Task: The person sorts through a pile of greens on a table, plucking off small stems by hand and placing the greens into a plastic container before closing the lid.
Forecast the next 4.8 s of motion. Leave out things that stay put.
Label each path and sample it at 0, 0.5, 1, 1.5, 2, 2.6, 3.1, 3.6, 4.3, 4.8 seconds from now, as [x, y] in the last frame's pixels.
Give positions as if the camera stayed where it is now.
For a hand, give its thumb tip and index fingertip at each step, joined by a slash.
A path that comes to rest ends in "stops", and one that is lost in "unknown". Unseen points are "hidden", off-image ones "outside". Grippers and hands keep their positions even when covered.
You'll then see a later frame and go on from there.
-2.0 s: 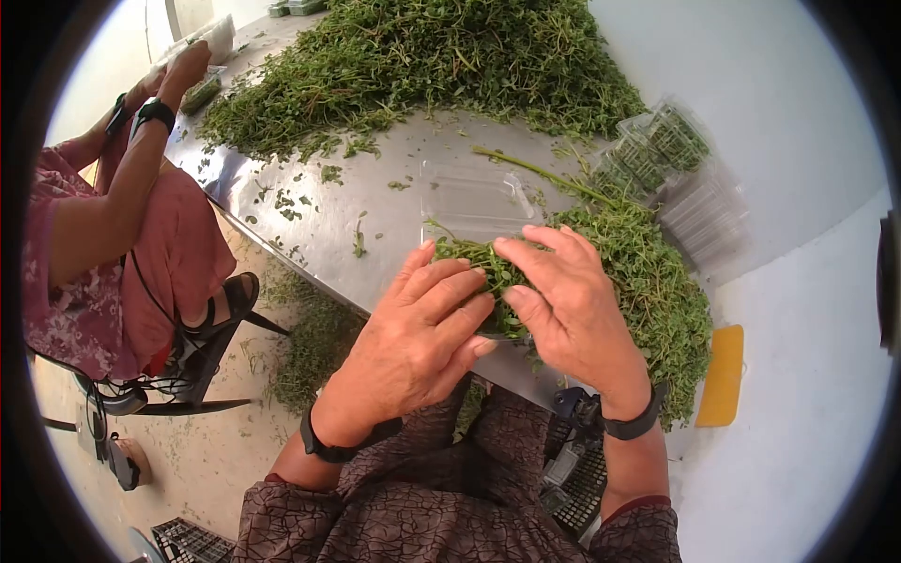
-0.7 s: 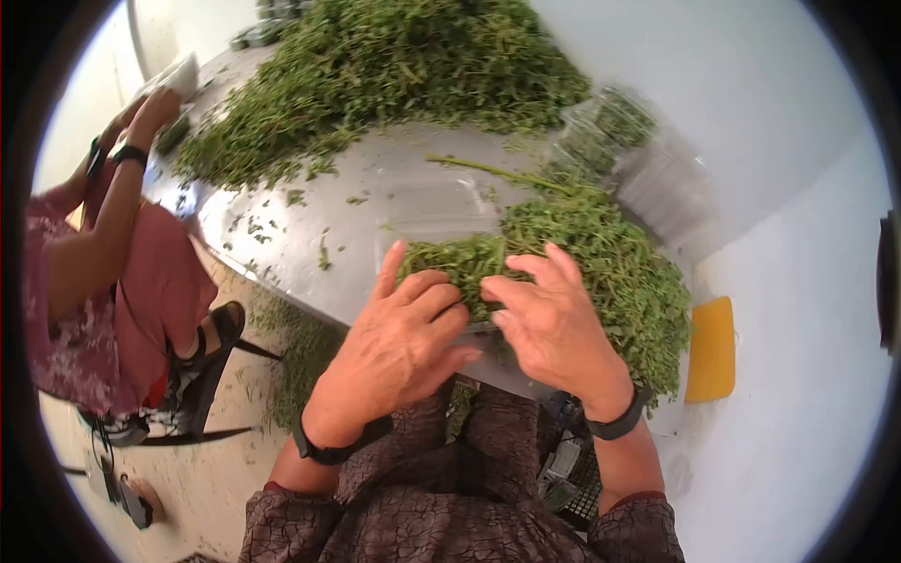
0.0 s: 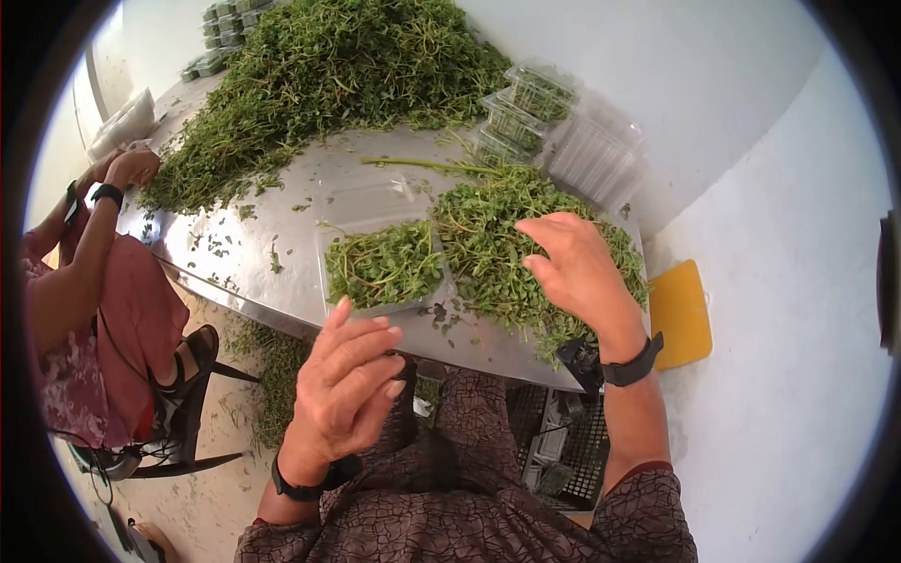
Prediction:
small leafy green sprig: hidden hidden [503, 225] [554, 207] [443, 224] hidden hidden hidden hidden hidden
thin bare green stem: hidden hidden hidden hidden hidden hidden hidden [380, 368] [412, 434] hidden
left hand: [392, 379]/[396, 363] [412, 403]/[414, 388] [416, 404]/[415, 389] [408, 393]/[411, 380] [348, 357]/[355, 350] [308, 340]/[307, 308] [313, 309]/[315, 296] [336, 374]/[342, 367] [299, 338]/[300, 318] [309, 287]/[311, 276]
right hand: [533, 258]/[523, 225] [479, 265]/[469, 222] [514, 230]/[514, 225] [555, 209]/[547, 213] [449, 236]/[450, 242] [517, 244]/[516, 223] [501, 274]/[498, 255] [412, 376]/[404, 333] [439, 422]/[431, 409] [441, 404]/[439, 390]

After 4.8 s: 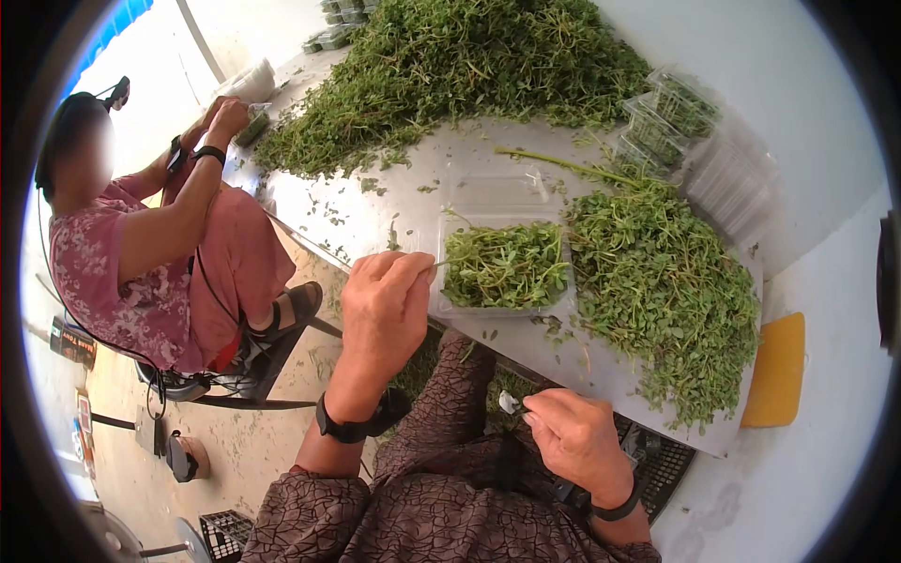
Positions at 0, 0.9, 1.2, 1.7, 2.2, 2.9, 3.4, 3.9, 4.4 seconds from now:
bunch of long-stemmed green sprigs: hidden hidden hidden hidden [705, 269] [774, 266] [774, 277] [670, 364] [615, 417]
left hand: [422, 273]/[426, 263] [455, 272]/[451, 266] [458, 273]/[465, 259] [434, 316]/[439, 309] [447, 340]/[458, 334] [504, 361]/[515, 353] [534, 365]/[552, 355] [576, 373]/[605, 316] [574, 413]/[596, 393]
right hand: [528, 418]/[530, 404] [523, 424]/[524, 408] [530, 424]/[533, 408] [701, 310]/[710, 286] [708, 280]/[714, 282] [780, 259]/[767, 256] [782, 271]/[768, 266] [687, 360]/[672, 346] [632, 403]/[617, 393]

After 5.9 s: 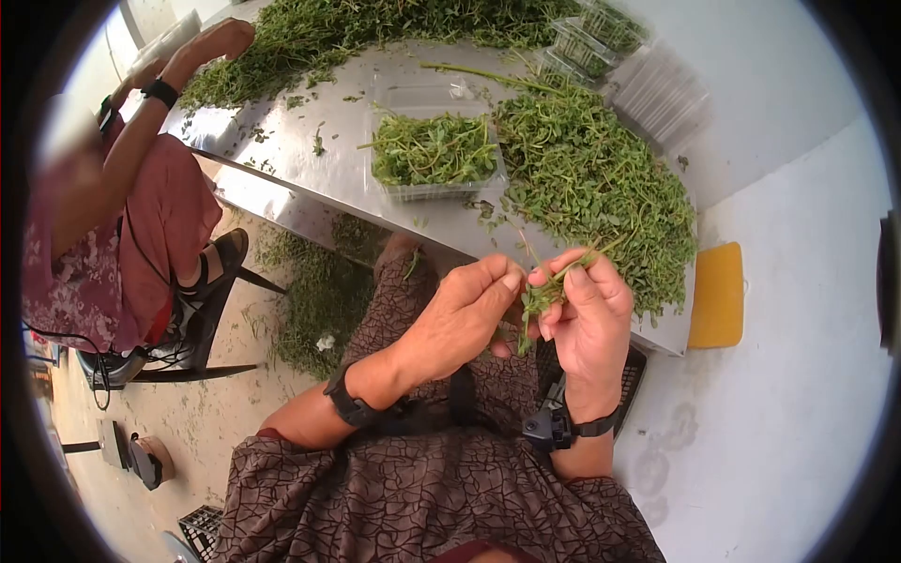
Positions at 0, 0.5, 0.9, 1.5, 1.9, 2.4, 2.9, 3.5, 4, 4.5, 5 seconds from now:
bunch of long-stemmed green sprigs: [546, 291] [536, 289] [546, 312] [557, 305] [537, 316] [542, 368] [530, 270] [474, 191] [455, 78] [460, 88] [450, 81]
left hand: [521, 272]/[530, 296] [519, 306]/[512, 313] [530, 336]/[533, 327] [524, 328]/[529, 315] [514, 358]/[507, 346] [477, 397]/[465, 384] [519, 274]/[519, 291] [474, 163]/[482, 203] [447, 60]/[465, 79] [460, 81]/[485, 97] [440, 70]/[474, 79]
right hand: [577, 262]/[554, 261] [553, 274]/[529, 278] [571, 279]/[547, 287] [570, 276]/[547, 290] [539, 298]/[525, 314] [543, 360]/[534, 373] [529, 291]/[523, 275] [502, 263]/[506, 213] [524, 262]/[513, 250] [526, 234]/[530, 208] [525, 190]/[537, 161]

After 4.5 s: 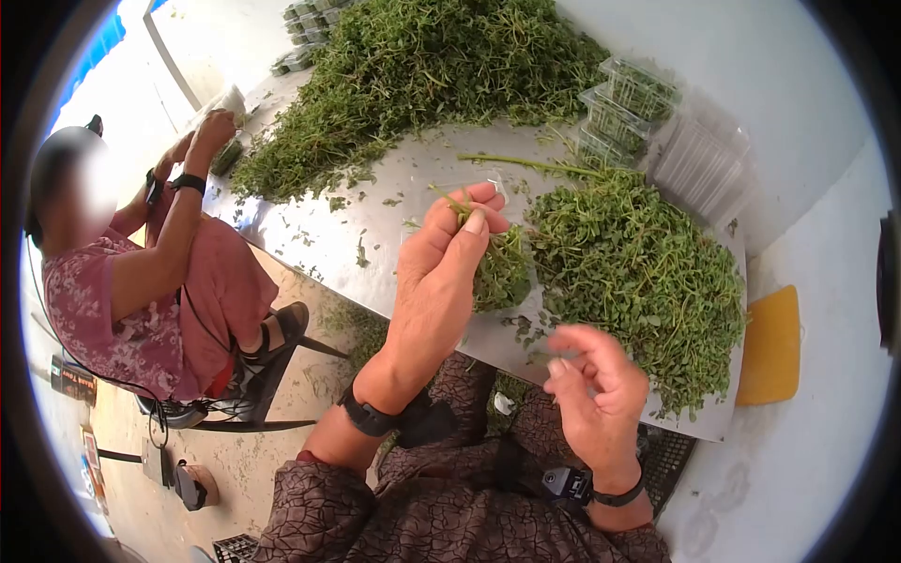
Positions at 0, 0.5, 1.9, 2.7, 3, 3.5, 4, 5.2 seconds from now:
bunch of long-stemmed green sprigs: [476, 228] [462, 227] [437, 248] hidden hidden hidden hidden hidden
left hand: [476, 218]/[505, 227] [453, 209]/[491, 212] [399, 258]/[409, 199] [457, 298]/[469, 261] [389, 290]/[404, 253] [402, 311]/[413, 274] [375, 307]/[382, 273] [435, 323]/[437, 281]
right hand: [551, 361]/[557, 334] [549, 325]/[562, 289] [517, 261]/[508, 237] [508, 293]/[502, 256] [536, 296]/[530, 255] [511, 301]/[505, 264] [512, 304]/[505, 265] [533, 266]/[539, 223]

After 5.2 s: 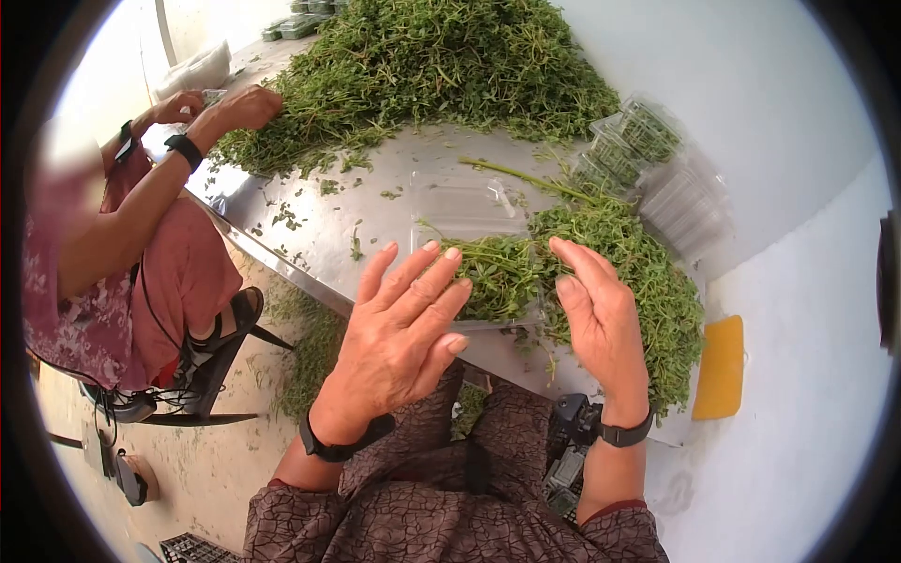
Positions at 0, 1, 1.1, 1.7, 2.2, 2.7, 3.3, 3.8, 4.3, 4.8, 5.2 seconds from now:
small bunch of leafy green sprigs: hidden hidden hidden hidden hidden hidden hidden hidden hidden [666, 291] [684, 283]
left hand: [465, 330]/[460, 287] [471, 323]/[468, 279] [473, 326]/[470, 282] [471, 327]/[471, 285] [393, 261]/[402, 225] [429, 278]/[432, 237] [503, 303]/[497, 255] [500, 306]/[498, 264] stops
right hand: [555, 283]/[561, 243] [555, 304]/[557, 269] [547, 304]/[549, 269] [510, 306]/[522, 269] [527, 279]/[536, 241] [548, 274]/[554, 236] [613, 327]/[617, 296] [624, 318]/[629, 293] [651, 304]/[651, 306] [659, 292]/[669, 300] [685, 294]/[687, 296]

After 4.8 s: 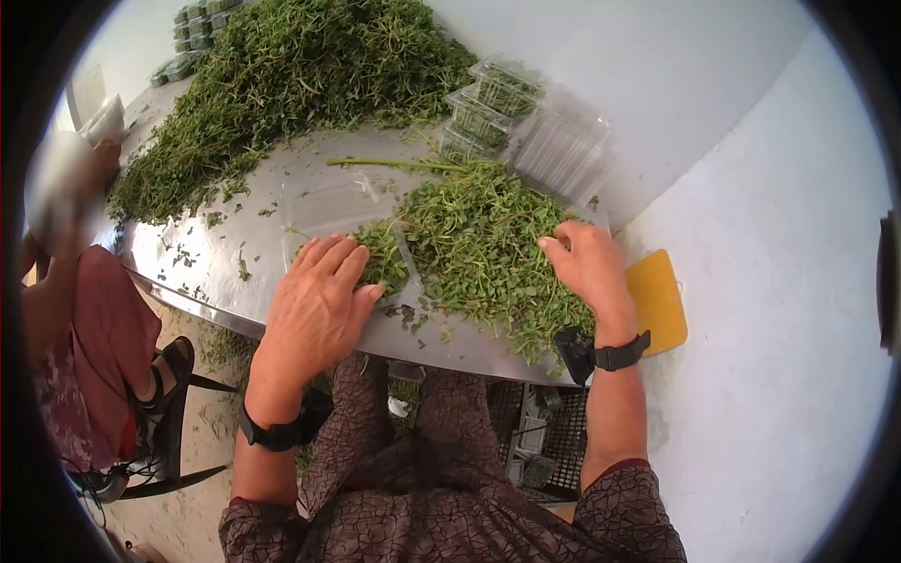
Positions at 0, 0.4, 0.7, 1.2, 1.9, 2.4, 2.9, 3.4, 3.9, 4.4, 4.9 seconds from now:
small bunch of leafy green sprigs: [555, 236] [573, 224] [576, 232] [540, 274] [353, 308] [367, 247] hidden hidden hidden hidden hidden
left hand: [370, 287]/[361, 250] [371, 287]/[360, 250] [368, 288]/[359, 247] [421, 349]/[423, 275] [360, 311]/[380, 307] [358, 243]/[362, 208] [321, 271]/[335, 229] [351, 282]/[358, 243] [240, 240]/[256, 235] [256, 259]/[278, 239] [332, 306]/[322, 289]
right hand: [547, 239]/[561, 245] [577, 234]/[581, 237] [588, 235]/[586, 242] [541, 277]/[531, 277] [451, 356]/[454, 344] [454, 355]/[457, 347] [464, 333]/[465, 310] [389, 285]/[395, 237] [423, 308]/[436, 276] [405, 326]/[401, 288] [374, 315]/[371, 277]

